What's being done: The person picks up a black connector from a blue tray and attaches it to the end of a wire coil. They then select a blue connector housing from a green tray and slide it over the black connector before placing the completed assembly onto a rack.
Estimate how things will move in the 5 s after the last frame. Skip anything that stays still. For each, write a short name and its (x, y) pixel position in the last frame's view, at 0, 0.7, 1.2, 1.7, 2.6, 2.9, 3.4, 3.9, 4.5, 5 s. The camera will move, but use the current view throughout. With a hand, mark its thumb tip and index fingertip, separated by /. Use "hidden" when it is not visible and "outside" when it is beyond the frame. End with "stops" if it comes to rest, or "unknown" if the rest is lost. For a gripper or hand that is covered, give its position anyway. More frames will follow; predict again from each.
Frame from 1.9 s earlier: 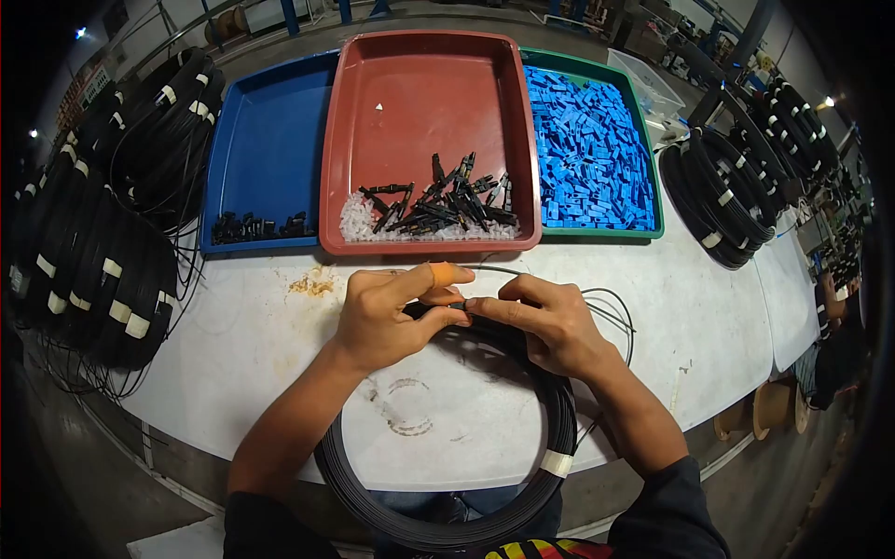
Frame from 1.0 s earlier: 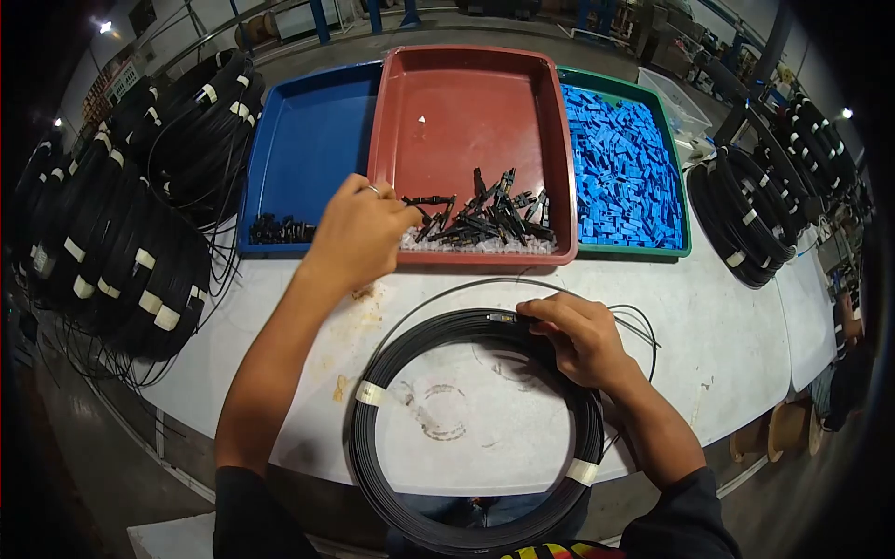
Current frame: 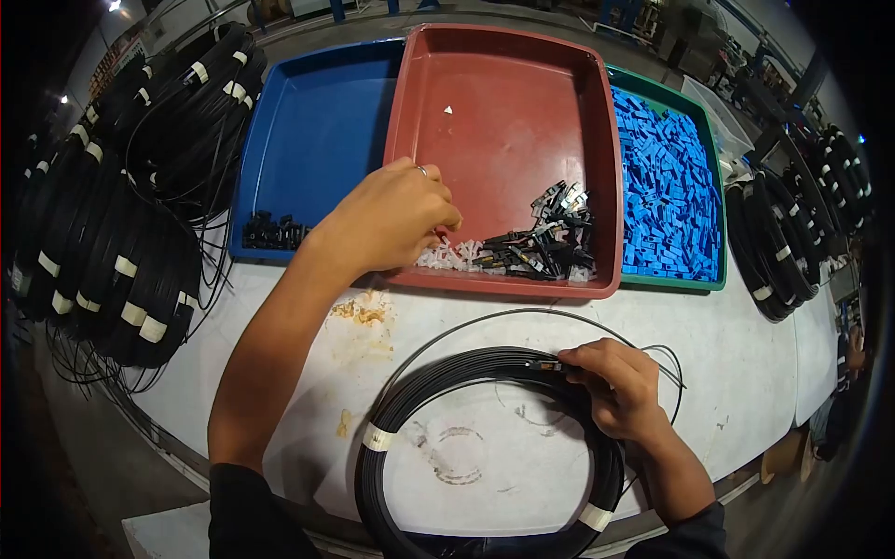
black cable coil: (489, 461) (490, 460) (496, 474) (505, 491) (501, 486) stops
black connector: (548, 365) (545, 364) (542, 364) (566, 356) (552, 362) (548, 364) (546, 369) (544, 379) stops
small translucent white cap: hidden hidden hidden (528, 331) (531, 360) (530, 362) (526, 368) hidden hidden hidden
left hand: (434, 242)/(446, 230) (437, 239)/(445, 233) (468, 234)/(481, 222) (531, 340)/(525, 321) (519, 368)/(520, 363) (518, 366)/(525, 342) (519, 374)/(523, 358) (521, 418)/(531, 376) (515, 405)/(527, 380) (509, 391)/(528, 377)
right hand: (582, 376)/(564, 354) (575, 375)/(563, 354) (579, 376)/(564, 357) (591, 362)/(584, 354) (580, 371)/(578, 358) (574, 374)/(574, 360) (576, 377)/(567, 366) (579, 377)/(564, 369) stops

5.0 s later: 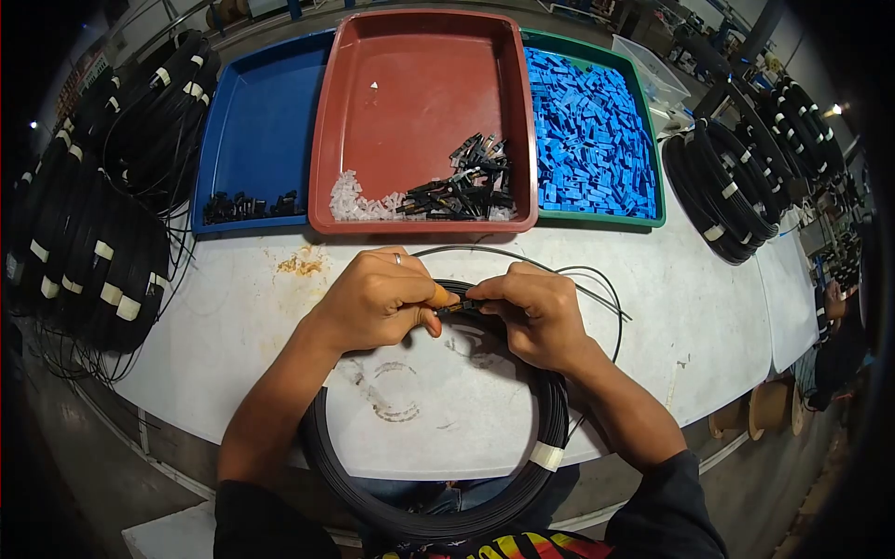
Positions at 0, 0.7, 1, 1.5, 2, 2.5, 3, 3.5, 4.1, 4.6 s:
black cable coil: (435, 414) (438, 413) (456, 409) (488, 386) (496, 361) (489, 364) (466, 386) (425, 423) stops
black connector: (466, 305) (459, 301) (457, 299) (460, 294) (459, 294) (459, 293) (458, 293) (434, 286) (424, 290) (420, 298)
small translucent white cap: hidden (435, 306) (432, 301) hidden hidden hidden (439, 293) (409, 285) hidden hidden
left hand: (432, 320)/(445, 302) (440, 366)/(450, 298) (437, 320)/(440, 268) (388, 245)/(424, 257) (602, 177)/(610, 169) (600, 172)/(605, 165) (532, 173)/(543, 150) (396, 294)/(401, 271) (404, 301)/(403, 283) (404, 304)/(404, 286)
right hand: (490, 305)/(474, 293) (484, 308)/(473, 289) (481, 305)/(476, 287) (483, 300)/(479, 289) (483, 299)/(479, 284) (481, 306)/(474, 284) (488, 302)/(480, 280) (474, 300)/(460, 276) (467, 313)/(432, 283) (469, 319)/(427, 294)

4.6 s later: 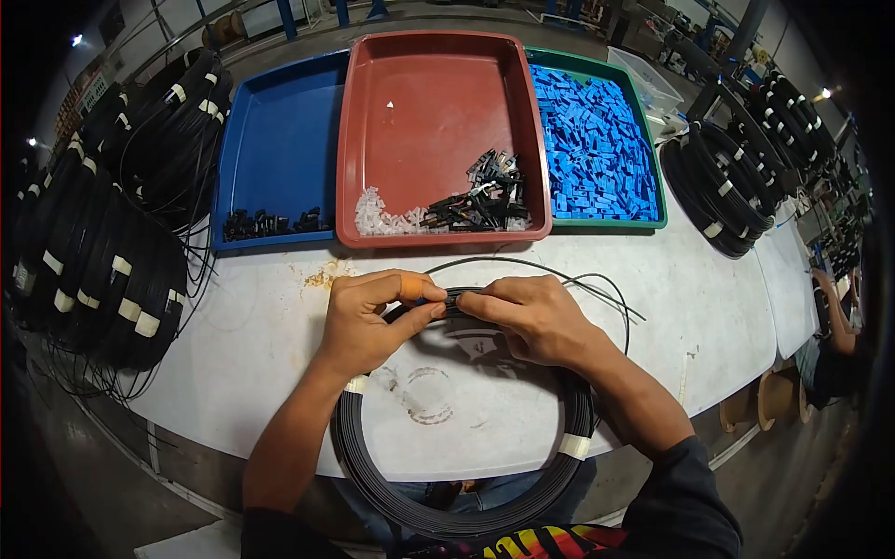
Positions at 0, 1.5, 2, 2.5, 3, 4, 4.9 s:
black connector: (453, 303) (450, 305) (470, 289) (458, 307) (469, 300) (471, 310) (475, 324)
blue connector housing: hidden (415, 293) (410, 302) (421, 310) (445, 303) (444, 316) (452, 330)
small translucent white cap: hidden hidden (449, 288) (437, 309) hidden hidden hidden
left hand: (438, 310)/(438, 293) (440, 312)/(414, 240) (435, 314)/(405, 291) (449, 335)/(415, 303) (460, 335)/(439, 287) (447, 321)/(439, 297) (461, 336)/(441, 315)
right hand: (497, 322)/(459, 300) (499, 328)/(458, 303) (497, 301)/(491, 278) (499, 323)/(485, 297) (498, 298)/(485, 285) (494, 312)/(493, 298) (508, 328)/(495, 315)

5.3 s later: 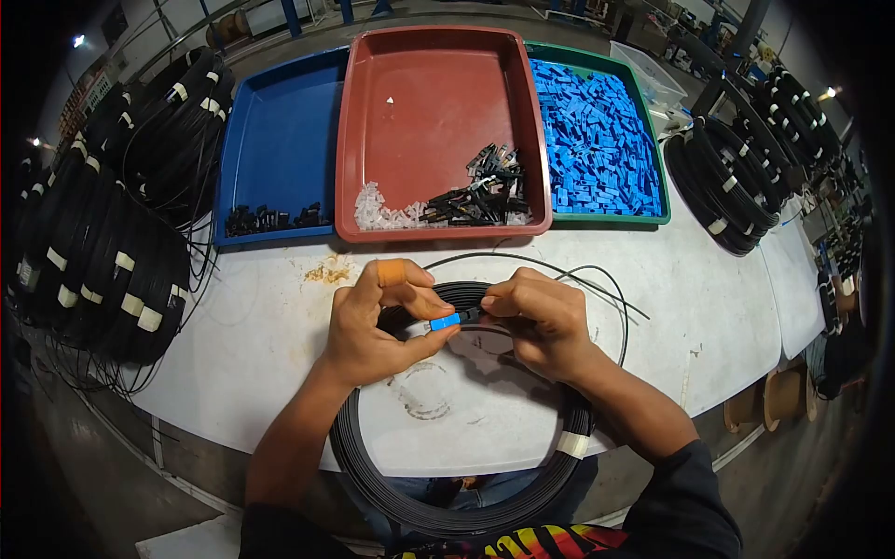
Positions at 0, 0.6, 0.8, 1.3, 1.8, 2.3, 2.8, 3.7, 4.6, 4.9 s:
left hand: (452, 326)/(423, 279) (455, 331)/(436, 285) (458, 325)/(451, 305) (458, 337)/(448, 328) (458, 337)/(456, 334) (461, 343)/(452, 335) (462, 340)/(454, 334) (458, 342)/(451, 332) (459, 340)/(455, 341) (462, 340)/(446, 332)
right hand: (507, 322)/(492, 306) (496, 321)/(486, 312) (499, 316)/(491, 307) (492, 319)/(485, 307) (498, 343)/(480, 314) (492, 334)/(489, 327) (502, 334)/(489, 324) (489, 325)/(489, 325) (482, 333)/(484, 324) (486, 327)/(489, 318)

